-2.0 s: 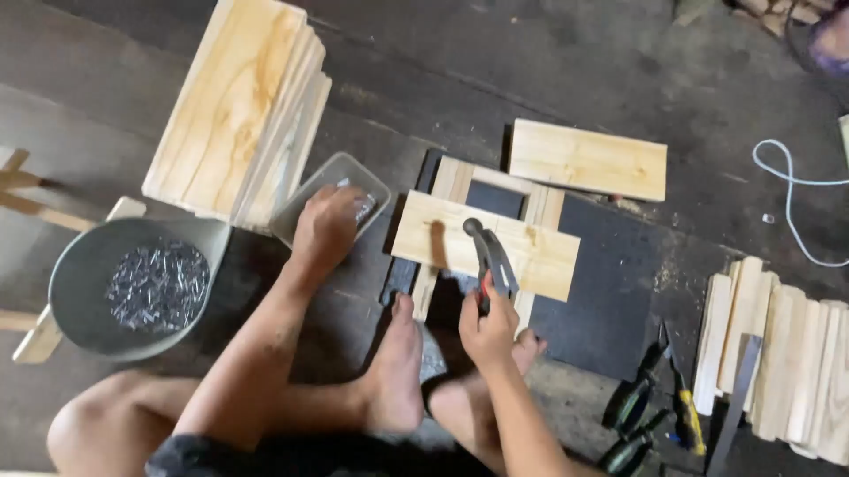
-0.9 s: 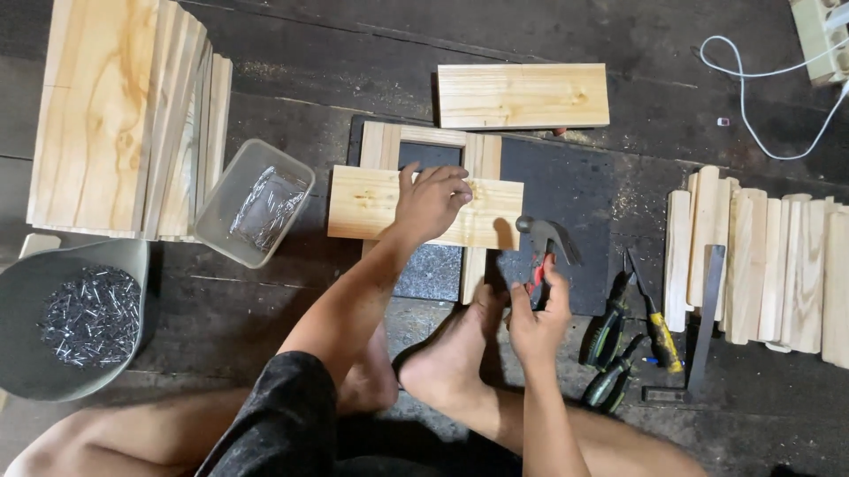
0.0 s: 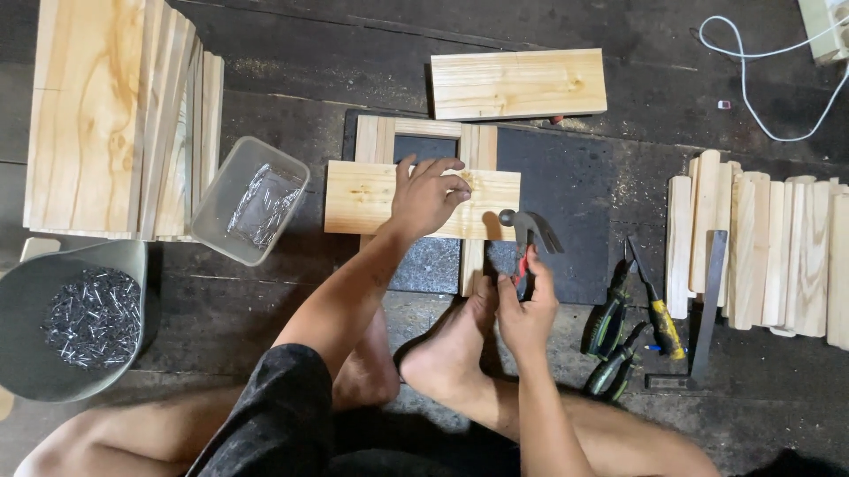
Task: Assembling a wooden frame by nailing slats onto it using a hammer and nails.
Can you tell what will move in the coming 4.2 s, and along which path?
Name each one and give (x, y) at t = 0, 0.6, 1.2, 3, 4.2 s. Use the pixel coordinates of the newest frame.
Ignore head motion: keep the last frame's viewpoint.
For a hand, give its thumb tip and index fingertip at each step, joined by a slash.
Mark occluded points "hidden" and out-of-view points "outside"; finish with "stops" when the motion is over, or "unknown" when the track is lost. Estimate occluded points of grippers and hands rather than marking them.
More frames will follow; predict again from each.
claw hammer with red and black handle: (525, 244) (503, 216) (590, 261) (562, 259) (552, 251)
left hand: (466, 197)/(466, 194) (460, 197)/(462, 193) (438, 199)/(435, 141) outside/(496, 401) (424, 342)/(442, 220)
right hand: (507, 278)/(528, 255) (489, 254)/(500, 223) (571, 297)/(593, 272) (542, 286)/(567, 258) (530, 279)/(554, 253)

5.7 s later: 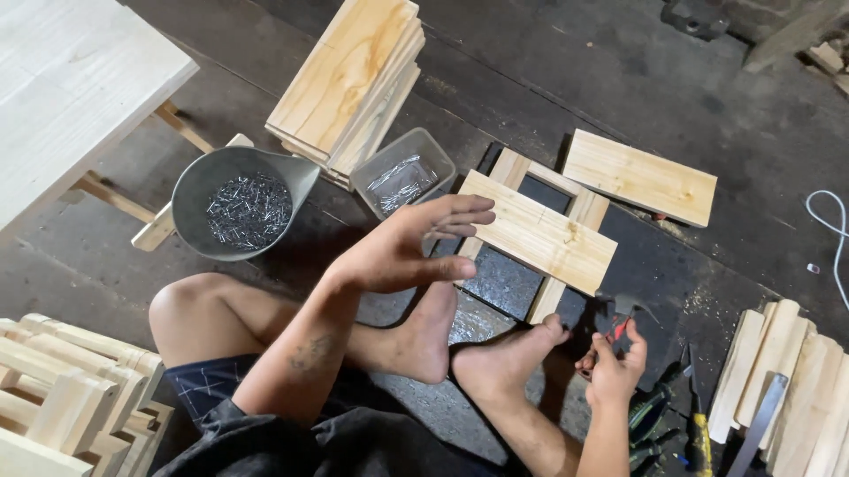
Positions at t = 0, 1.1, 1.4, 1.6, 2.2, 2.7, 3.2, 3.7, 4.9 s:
claw hammer with red and black handle: (621, 322) (613, 319) (613, 302) (599, 264) (602, 228) (573, 239) (621, 276) (605, 276) (596, 243)
left hand: (470, 284)/(490, 208) (523, 279)/(525, 186) (519, 227)/(515, 168) (538, 203)/(535, 175) (536, 208)/(520, 202) (536, 208)/(519, 201) (560, 253)/(562, 245) (558, 254)/(552, 244) (534, 200)/(539, 197)
right hand: (600, 340)/(628, 325) (593, 338)/(620, 320) (593, 319)/(623, 301) (583, 287)/(610, 260) (588, 256)/(604, 218) (573, 269)/(576, 232) (602, 299)/(635, 271) (584, 302)/(611, 273) (582, 270)/(596, 233)

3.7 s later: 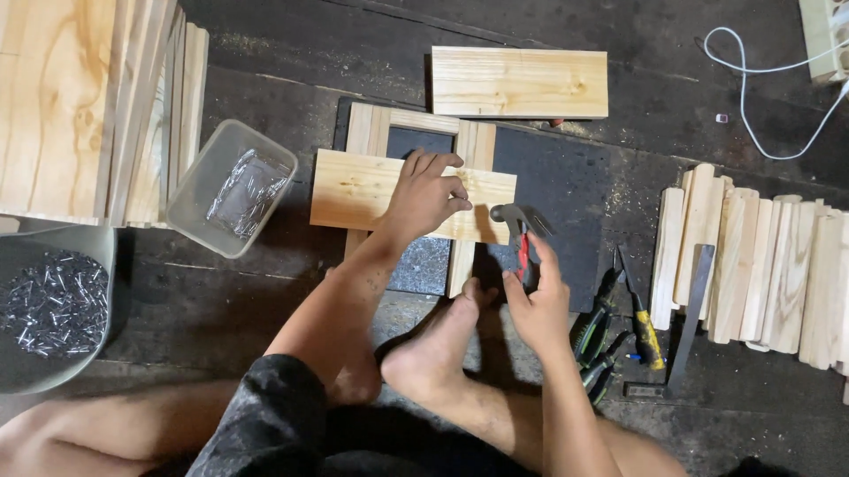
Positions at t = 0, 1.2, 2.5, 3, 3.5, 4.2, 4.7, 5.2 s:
claw hammer with red and black handle: (523, 238) (502, 212) (499, 216) (484, 215) (499, 216) (486, 219) (499, 213) (500, 218)
left hand: (470, 210)/(461, 200) (425, 153)/(431, 145) (459, 204)/(459, 198) (460, 204)/(462, 197) (454, 198)/(462, 184) (429, 160)/(441, 153) stops
right hand: (506, 275)/(528, 234) (494, 247)/(499, 202) (493, 251)/(506, 204) (483, 250)/(486, 204) (496, 254)/(500, 209) (481, 254)/(490, 213) stops

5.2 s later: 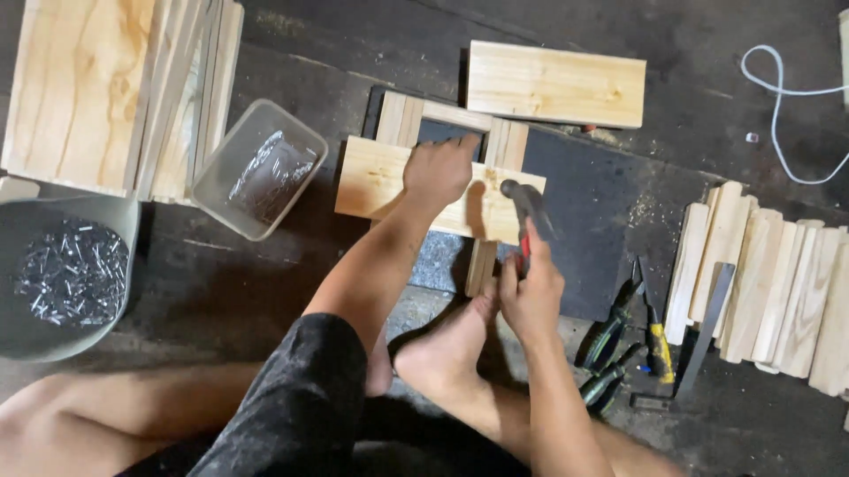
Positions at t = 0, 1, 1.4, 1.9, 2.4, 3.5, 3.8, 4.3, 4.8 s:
claw hammer with red and black handle: (525, 221) (520, 227) (523, 237) (528, 261) (533, 258) (551, 264) (549, 262) (514, 236) (514, 229)
left hand: (455, 153)/(463, 151) (462, 156)/(456, 166) (462, 169)/(457, 174) (261, 167)/(266, 153) (269, 175)/(271, 171) (478, 207)/(474, 204) (478, 211)/(475, 204) (471, 210)/(471, 205) (468, 211)/(471, 206)
right hand: (504, 258)/(517, 219) (498, 260)/(504, 235) (499, 267)/(508, 231) (509, 283)/(529, 256) (511, 290)/(539, 265) (517, 292)/(557, 267) (517, 291)/(554, 264) (498, 271)/(516, 234) (499, 267)/(516, 230)

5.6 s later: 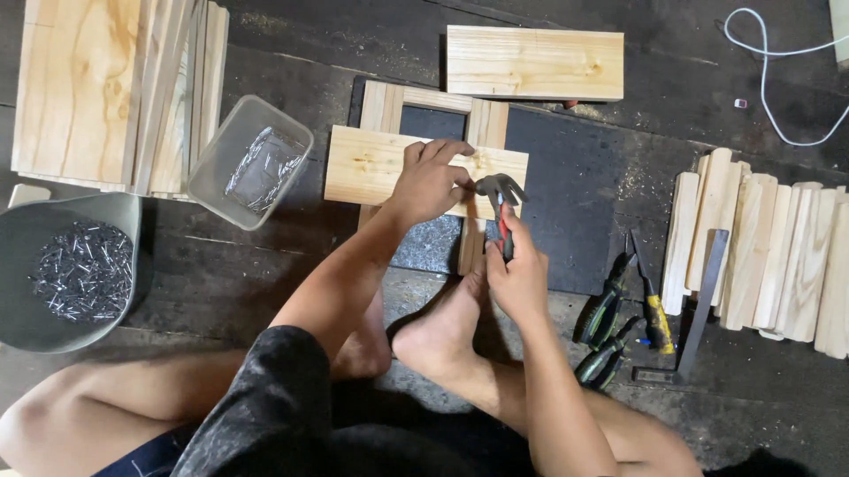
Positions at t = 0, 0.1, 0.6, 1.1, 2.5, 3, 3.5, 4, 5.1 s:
claw hammer with red and black handle: (501, 208) (494, 209) (497, 209) (490, 205) (491, 210) (487, 215) (506, 207) (530, 223) (496, 219)
left hand: (464, 195)/(465, 188) (463, 194)/(466, 187) (469, 193)/(469, 185) (451, 147)/(443, 148) (462, 194)/(466, 189) (457, 158)/(453, 149) (455, 157)/(455, 148) (471, 210)/(471, 203) (463, 202)/(470, 194)
right hand: (491, 247)/(503, 209) (486, 248)/(495, 208) (489, 246)/(496, 212) (493, 242)/(489, 210) (488, 246)/(492, 213) (486, 249)/(488, 217) (496, 246)/(507, 216) (517, 254)/(534, 224) (491, 258)/(497, 228)

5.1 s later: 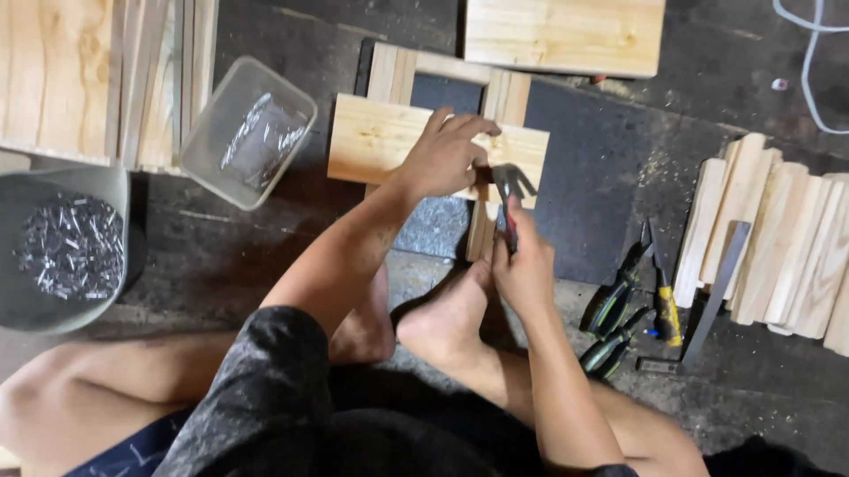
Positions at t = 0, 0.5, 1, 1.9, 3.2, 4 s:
claw hammer with red and black handle: (509, 199) (512, 196) (521, 190) (518, 182) (522, 198) (545, 248)
left hand: (474, 177)/(482, 169) (479, 132)/(474, 111) (478, 129)/(470, 111) (478, 127)/(470, 108) (476, 129)/(465, 115) (439, 398)/(439, 346)
right hand: (501, 239)/(510, 209) (504, 233)/(509, 201) (509, 228)/(514, 199) (501, 227)/(509, 205) (498, 233)/(508, 205) (517, 279)/(544, 254)

